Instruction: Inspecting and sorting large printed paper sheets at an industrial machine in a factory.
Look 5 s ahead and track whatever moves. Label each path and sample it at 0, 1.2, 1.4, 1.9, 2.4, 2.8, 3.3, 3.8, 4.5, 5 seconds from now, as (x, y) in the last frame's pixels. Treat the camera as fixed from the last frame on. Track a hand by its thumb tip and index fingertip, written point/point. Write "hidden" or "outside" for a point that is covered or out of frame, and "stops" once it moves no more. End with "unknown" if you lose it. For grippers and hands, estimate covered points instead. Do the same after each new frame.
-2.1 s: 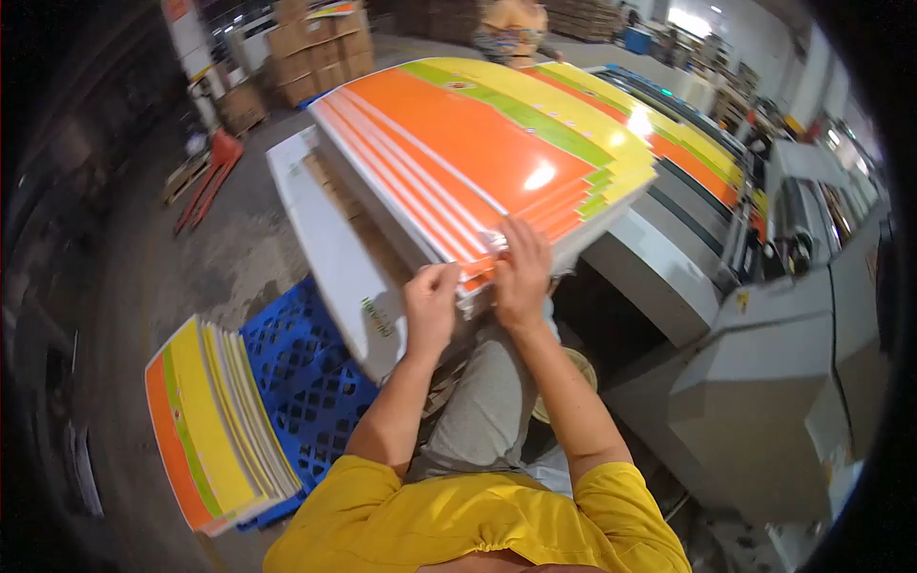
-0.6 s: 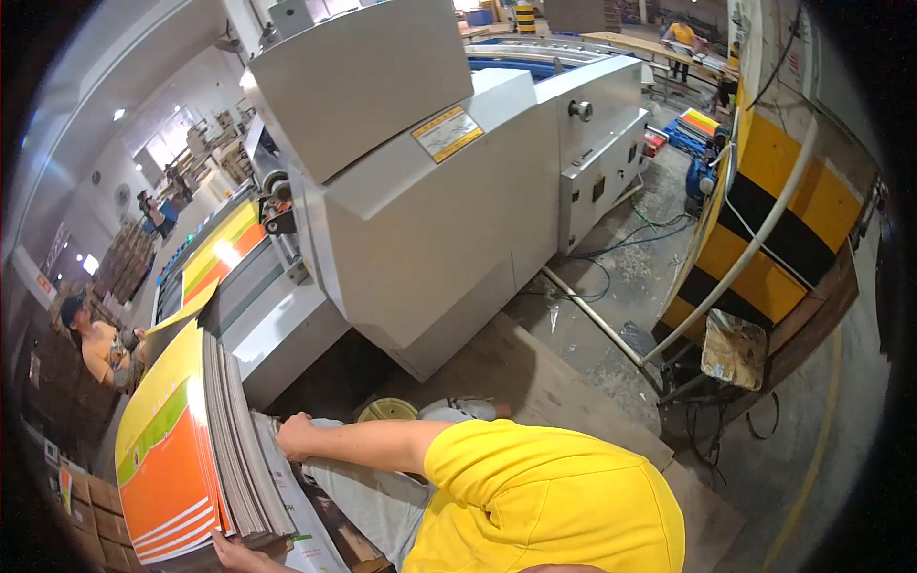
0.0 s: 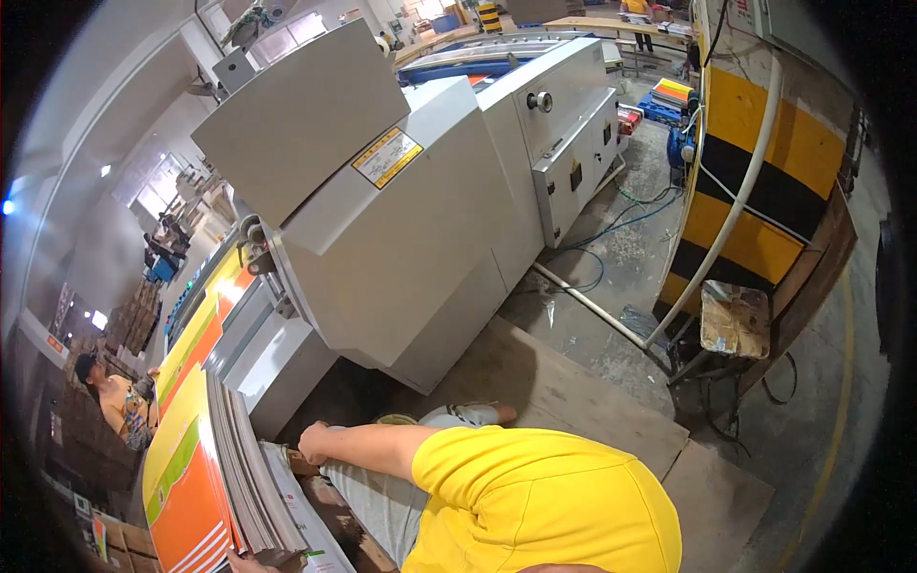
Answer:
bunch of glossy orange, green and yellow printed sheets: (183, 487) (187, 481) (193, 486) (187, 497) (182, 515) stops
left hand: (217, 544)/(224, 545) (233, 552)/(239, 547) (237, 553)/(243, 547) (246, 541)/(251, 539) (249, 543)/(253, 540) (241, 553)/(249, 537) (250, 560)/(249, 557) (248, 546)/(248, 556) (254, 537)/(260, 534) (256, 533)/(252, 530)
right hand: (315, 458)/(313, 452) (308, 469)/(311, 464) (303, 483)/(308, 478) (255, 498)/(249, 495) (235, 522)/(231, 515) (246, 538)/(233, 539) (248, 541)/(243, 532) (234, 530)/(219, 533) (236, 525)/(231, 522) (228, 523)/(221, 522)

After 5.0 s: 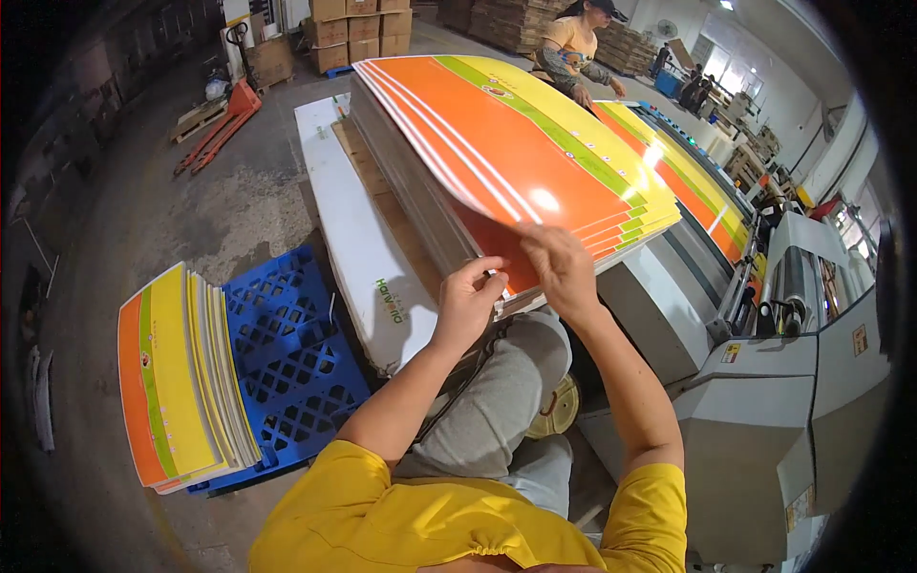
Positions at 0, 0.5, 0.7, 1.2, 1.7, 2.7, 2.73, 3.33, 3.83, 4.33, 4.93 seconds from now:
left hand: (503, 275)/(504, 263) (483, 260)/(458, 233) stops
right hand: (526, 247)/(524, 229) (535, 270)/(525, 241) (535, 264)/(529, 236) (531, 274)/(521, 251) (543, 225)/(532, 222) (523, 278)/(521, 257) (524, 276)/(521, 255) (532, 255)/(527, 240) (534, 281)/(522, 257) (531, 267)/(532, 247) (539, 236)/(534, 225)

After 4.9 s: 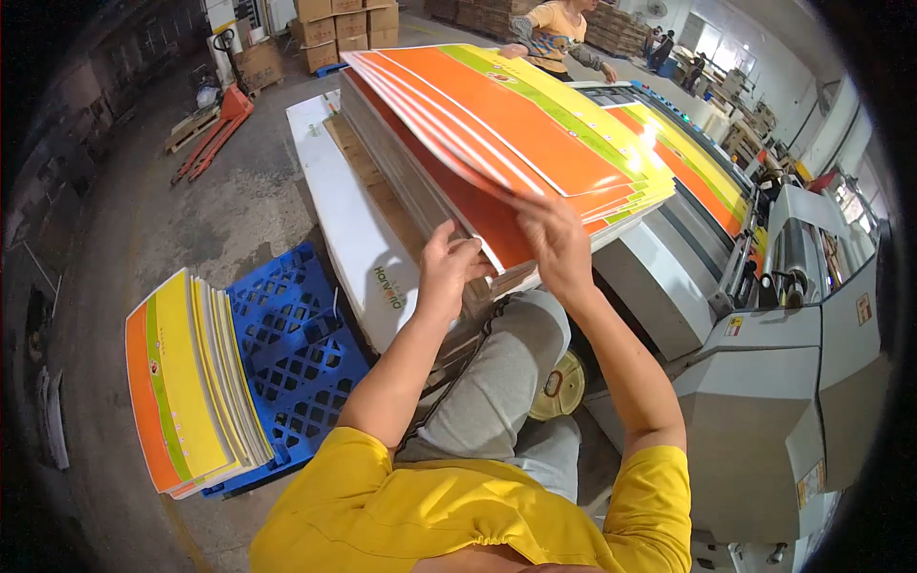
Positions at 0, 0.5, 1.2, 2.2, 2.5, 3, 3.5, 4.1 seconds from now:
left hand: (477, 239)/(455, 220) (476, 228)/(469, 219) (475, 228)/(488, 234) (491, 258)/(492, 269) (487, 246)/(496, 249) (494, 259)/(495, 239) (473, 234)/(463, 218) (470, 232)/(459, 215)
right hand: (528, 215)/(523, 204) (528, 238)/(519, 222) (506, 232)/(520, 230) (519, 237)/(516, 220) (512, 247)/(512, 221) (519, 221)/(514, 208) (525, 248)/(502, 222) (514, 243)/(516, 224)

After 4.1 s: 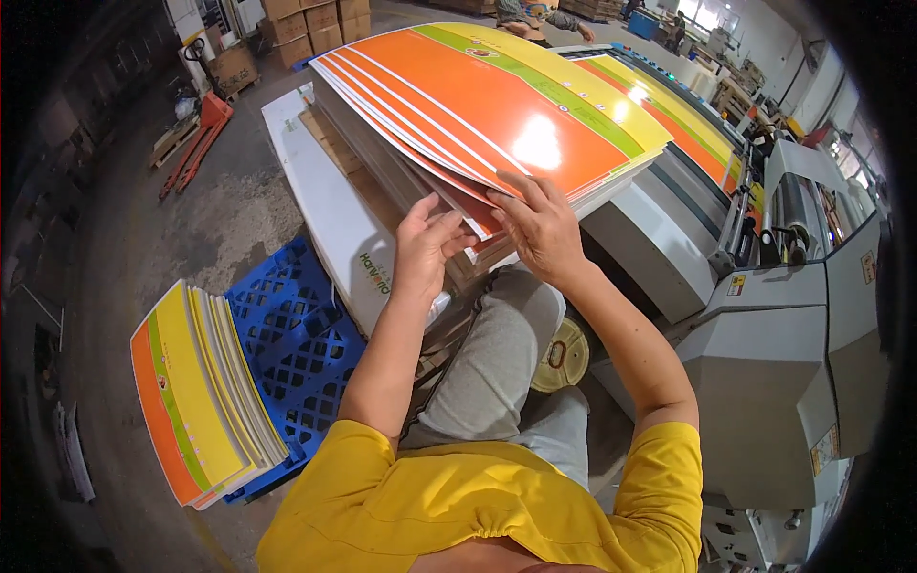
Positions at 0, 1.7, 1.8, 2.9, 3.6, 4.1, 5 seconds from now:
left hand: (453, 210)/(442, 194) (461, 218)/(442, 192) (456, 216)/(433, 190) (460, 200)/(445, 189) (476, 221)/(479, 241) (478, 228)/(481, 241) (463, 209)/(482, 229)

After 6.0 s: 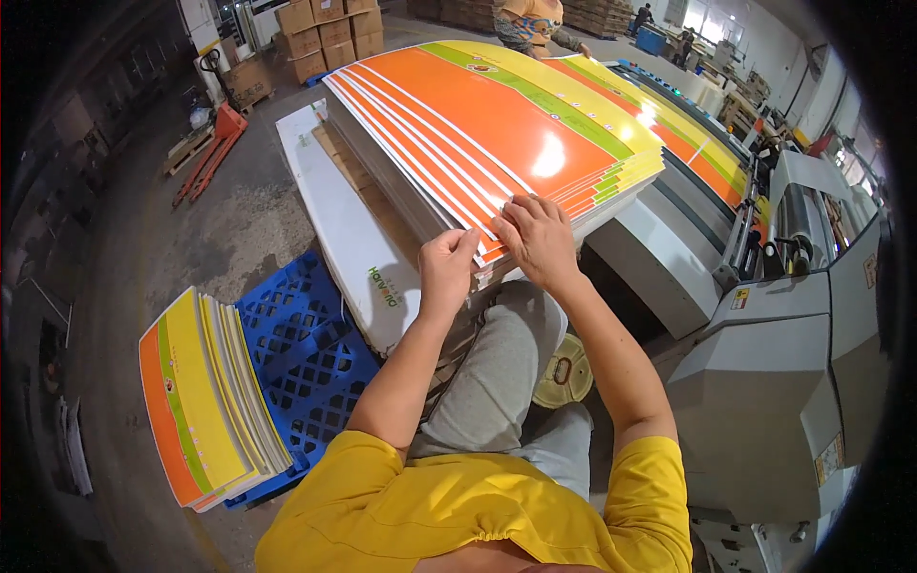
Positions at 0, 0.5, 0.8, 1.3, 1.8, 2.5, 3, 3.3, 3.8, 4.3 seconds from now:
bunch of glossy orange, green and yellow printed sheets: (493, 136) (527, 137) (544, 138) (543, 129) (519, 122) (527, 128) (532, 144) (527, 152) (537, 138) (520, 120)
left hand: (474, 229)/(480, 245) (449, 226)/(455, 237) (438, 218)/(442, 223) (437, 192)/(441, 197) (433, 169)/(435, 175) (442, 176)/(444, 181) (453, 188)/(458, 195) (457, 199)/(462, 208) (448, 196)/(452, 203) (434, 172)/(436, 176)
right hand: (501, 223)/(508, 209) (456, 270)/(491, 229) (453, 266)/(490, 225) (498, 257)/(539, 230) (546, 286)/(581, 267) (532, 307)/(546, 302) (488, 365)/(503, 344) (534, 420)/(546, 405) (643, 382)/(630, 371) (610, 372)/(589, 364)

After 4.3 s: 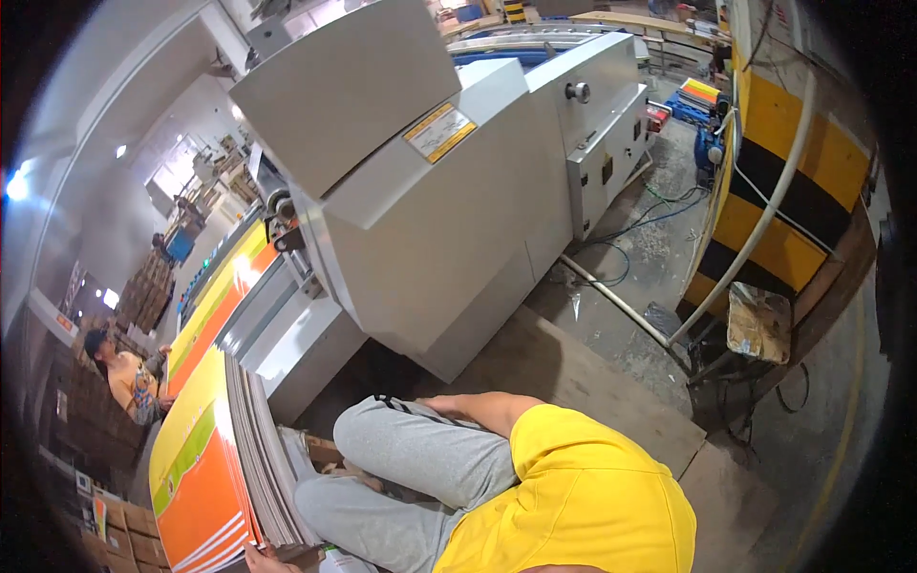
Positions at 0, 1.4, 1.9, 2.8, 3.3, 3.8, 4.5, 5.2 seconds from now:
bunch of glossy orange, green and yellow printed sheets: (198, 466) (195, 474) (202, 511) (200, 490) (205, 487) (194, 500) (183, 498) (191, 499)
left hand: (237, 537)/(243, 535) (226, 509)/(231, 510) (256, 530)/(261, 528) (258, 547)/(264, 538) (267, 562)/(263, 561) (267, 547)/(265, 541) stops
right hand: (408, 399)/(409, 413) (367, 371)/(364, 371) (382, 386)/(386, 382) (269, 530)/(256, 530) (267, 523)/(264, 518) (260, 537)/(266, 525) (194, 463)/(206, 477) (263, 545)/(263, 528)

